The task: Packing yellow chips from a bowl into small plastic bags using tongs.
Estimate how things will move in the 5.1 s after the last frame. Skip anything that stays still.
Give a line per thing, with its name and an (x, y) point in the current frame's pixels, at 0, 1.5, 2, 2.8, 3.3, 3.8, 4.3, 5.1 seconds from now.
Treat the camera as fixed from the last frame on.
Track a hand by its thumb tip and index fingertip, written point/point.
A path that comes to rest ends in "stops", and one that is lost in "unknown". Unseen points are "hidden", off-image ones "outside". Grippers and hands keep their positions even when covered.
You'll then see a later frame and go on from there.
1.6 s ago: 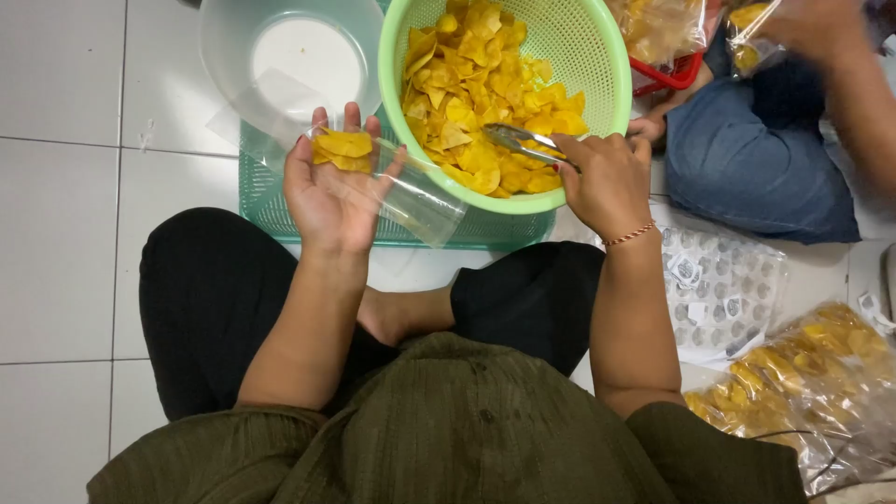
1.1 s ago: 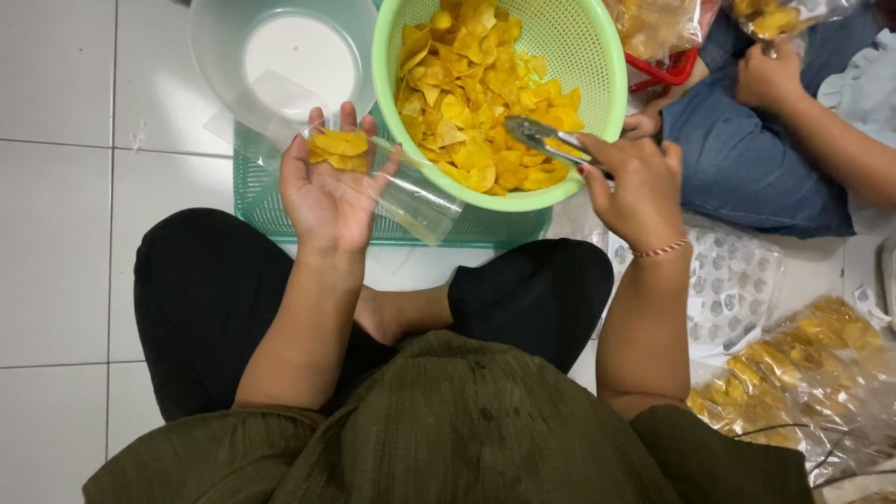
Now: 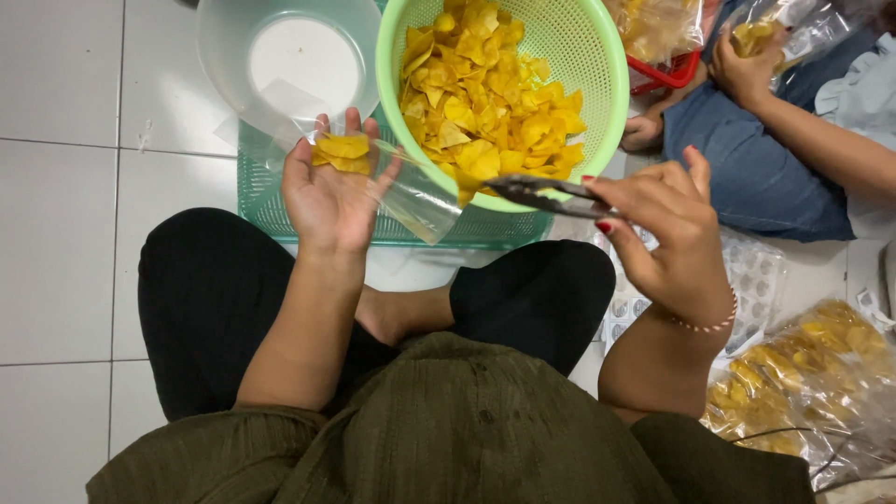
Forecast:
metal tongs: (553, 196) (506, 148) (537, 143) (547, 148) (523, 140) (568, 191) (499, 212) (510, 170)
left hand: (301, 142)/(320, 119) (304, 129)/(326, 110) (312, 131)/(333, 109) (309, 136)/(334, 115) (307, 138)/(332, 116) (292, 135)/(311, 106) (311, 143)/(322, 114) (281, 138)/(298, 109)
right hand: (593, 219)/(586, 183) (532, 171)/(526, 144) (569, 173)/(566, 138) (574, 183)/(575, 149) (544, 163)/(543, 141) (593, 220)/(587, 188) (533, 239)/(525, 209) (534, 192)/(534, 163)

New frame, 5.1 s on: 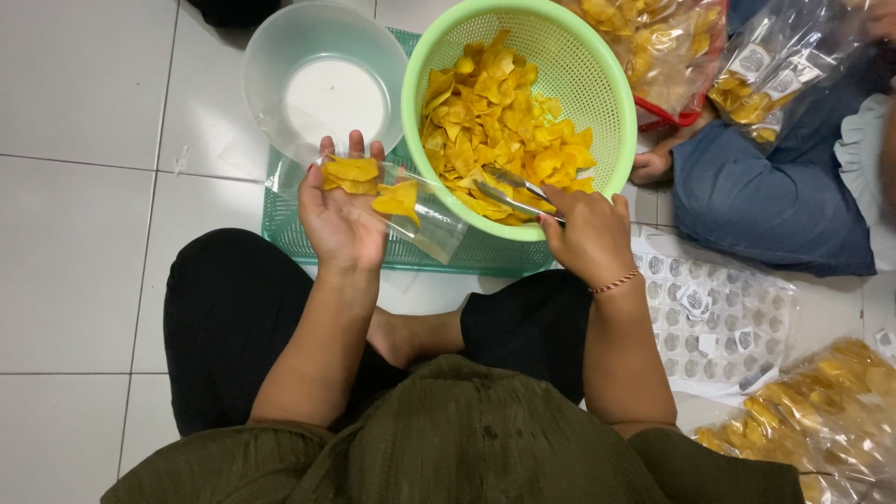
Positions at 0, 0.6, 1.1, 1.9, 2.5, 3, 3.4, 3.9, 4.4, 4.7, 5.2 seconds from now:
metal tongs: (521, 197) (525, 192) (528, 188) (546, 222) (542, 184) (509, 185) (506, 186) (523, 189) (523, 251) (519, 243) (739, 409)
left hand: (309, 168)/(324, 141) (309, 167)/(326, 139) (311, 168)/(329, 139) (304, 170)/(321, 146) (306, 168)/(322, 144) (304, 170)/(321, 145) (304, 170)/(321, 145) (301, 169)/(318, 144) (319, 170)/(333, 144) (329, 171)/(343, 146) (322, 170)/(335, 139)
right hand: (543, 219)/(544, 192) (549, 214)/(541, 192) (555, 211)/(548, 186) (580, 247)/(570, 216) (575, 218)/(573, 186) (537, 207)/(528, 194) (534, 206)/(523, 191) (555, 212)/(544, 195) (566, 269)/(552, 246) (562, 269)/(549, 236) (794, 402)/(756, 435)

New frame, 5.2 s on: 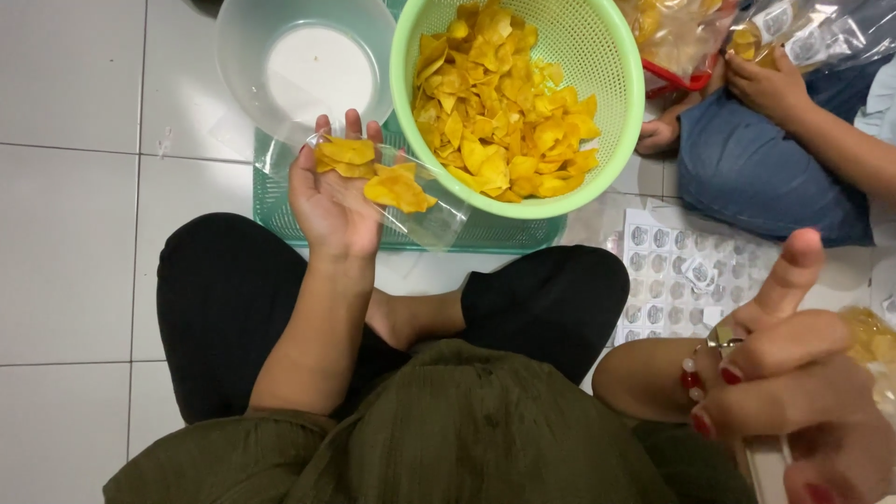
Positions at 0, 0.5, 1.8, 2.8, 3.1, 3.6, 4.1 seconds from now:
metal tongs: (749, 406) (679, 301) (648, 259) (505, 248) (507, 228) (518, 221) (496, 232)
left hand: (310, 151)/(323, 118) (311, 150)/(326, 115) (317, 150)/(334, 119) (321, 149)/(350, 122) (323, 152)/(351, 124) (310, 153)/(331, 125) (336, 155)/(354, 126)
right hand: (809, 401)/(766, 432) (676, 273)/(668, 266) (657, 277)/(652, 233) (547, 264)/(541, 232) (540, 251)/(536, 215) (547, 255)/(546, 208) (526, 256)/(521, 219)

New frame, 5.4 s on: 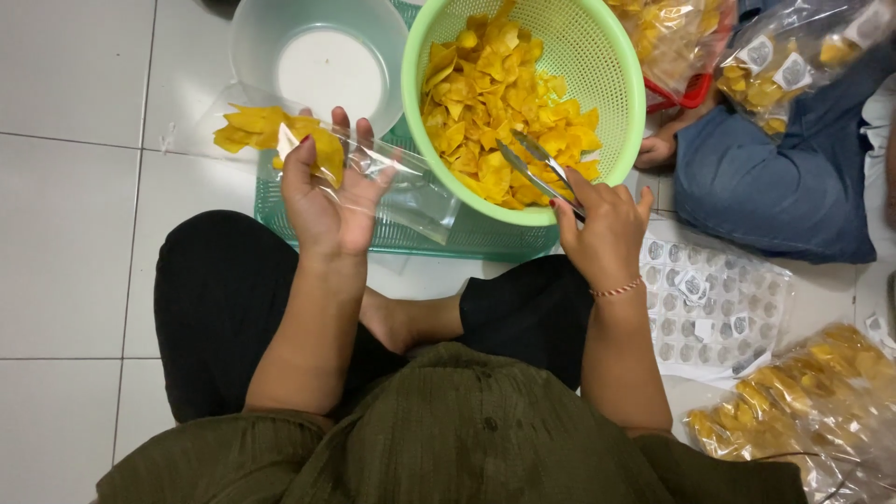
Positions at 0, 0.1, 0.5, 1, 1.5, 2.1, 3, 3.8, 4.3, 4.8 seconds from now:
metal tongs: (543, 174) (538, 169) (526, 163) (537, 163) (564, 169) (538, 162) (517, 216) (522, 162) (550, 158) (545, 164)
small clear plastic bag with chips: (336, 161) (339, 163) (345, 166) stops
left hand: (307, 139)/(312, 111) (309, 141)/(315, 112) (318, 144)/(326, 116) (326, 146)/(334, 120) stops
right hand: (556, 203)/(568, 176) (551, 197)/(563, 170) (540, 186)/(552, 160) (556, 190)/(561, 162) (584, 200)/(583, 168) (565, 186)/(559, 170) (556, 254)/(551, 212) (540, 187)/(549, 162) (572, 187)/(570, 165) (565, 192)/(565, 167)

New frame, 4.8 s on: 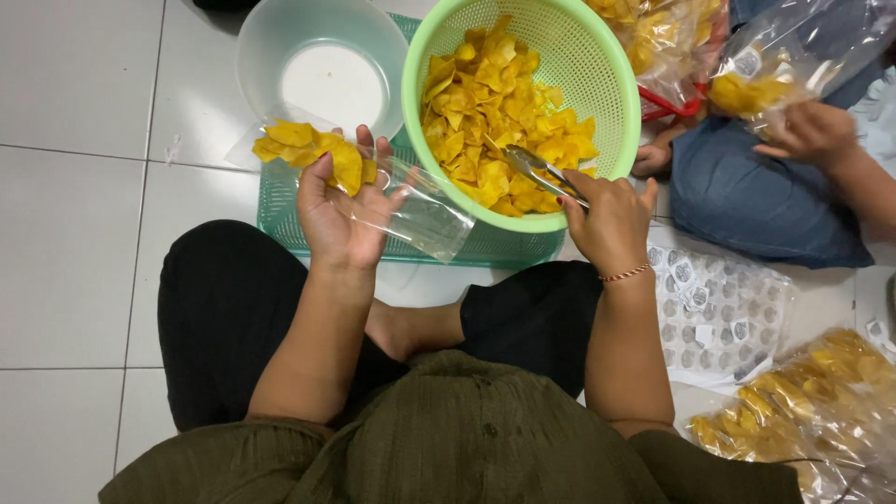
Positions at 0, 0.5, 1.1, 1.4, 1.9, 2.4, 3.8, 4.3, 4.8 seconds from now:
metal tongs: (546, 174) (571, 190) (532, 224) (589, 229) (623, 222) (707, 234) (629, 209) (631, 202) (625, 196)
small clear plastic bag with chips: (357, 176) (351, 173) (362, 173) (358, 163) (358, 117) (366, 134) hidden (649, 51) hidden
left hand: (325, 156)/(339, 132) (321, 156)/(331, 130) (334, 157)/(343, 129) (322, 128)/(348, 109) (301, 109)/(366, 120) (361, 214)/(299, 171) unknown
right hand: (566, 200)/(566, 177) (598, 223)/(594, 194) (565, 272)/(559, 212) (613, 283)/(604, 212) (674, 282)/(632, 228) (702, 269)/(665, 207) (648, 236)/(611, 197) (646, 231)/(609, 194) (625, 222)/(600, 188)

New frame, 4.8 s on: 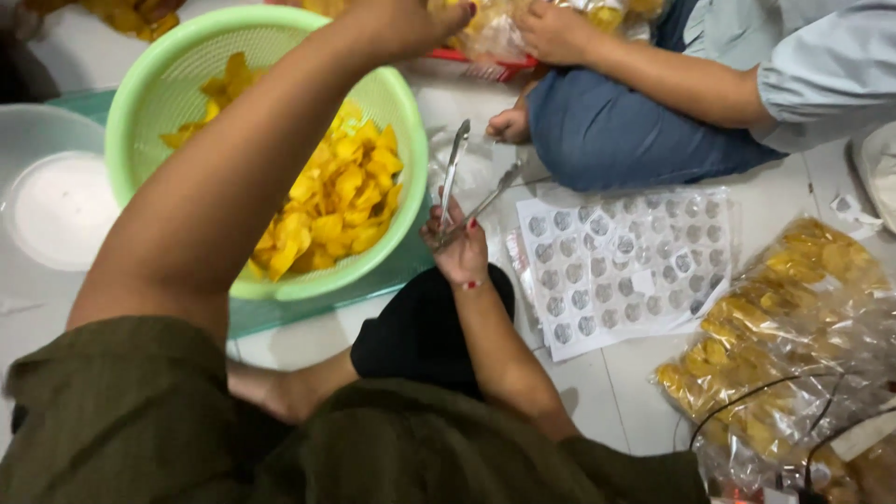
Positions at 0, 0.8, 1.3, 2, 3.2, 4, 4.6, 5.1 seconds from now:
metal tongs: (466, 192) (524, 165) (512, 170) (545, 226) (739, 309) (562, 267) (614, 220) (503, 152)
empty clear plastic bag: hidden hidden hidden (485, 248) (561, 288) (475, 255) (88, 227) (168, 199)
empty clear plastic bag: hidden hidden hidden hidden hidden (501, 263) (533, 182) (491, 200)
left hand: (464, 9)/(434, 4) (284, 374)/(289, 339) (317, 384)/(329, 353) (447, 285)/(446, 238) (477, 268)/(493, 197) (461, 208)/(484, 207) (13, 225)/(41, 202) (244, 289)/(257, 261)
right hand: (472, 221)/(442, 191) (519, 205)/(527, 202) (503, 211)/(514, 196) (506, 243)/(518, 230) (649, 274)/(686, 264) (510, 285)/(529, 258) (580, 235)/(598, 222) (498, 180)/(517, 176)

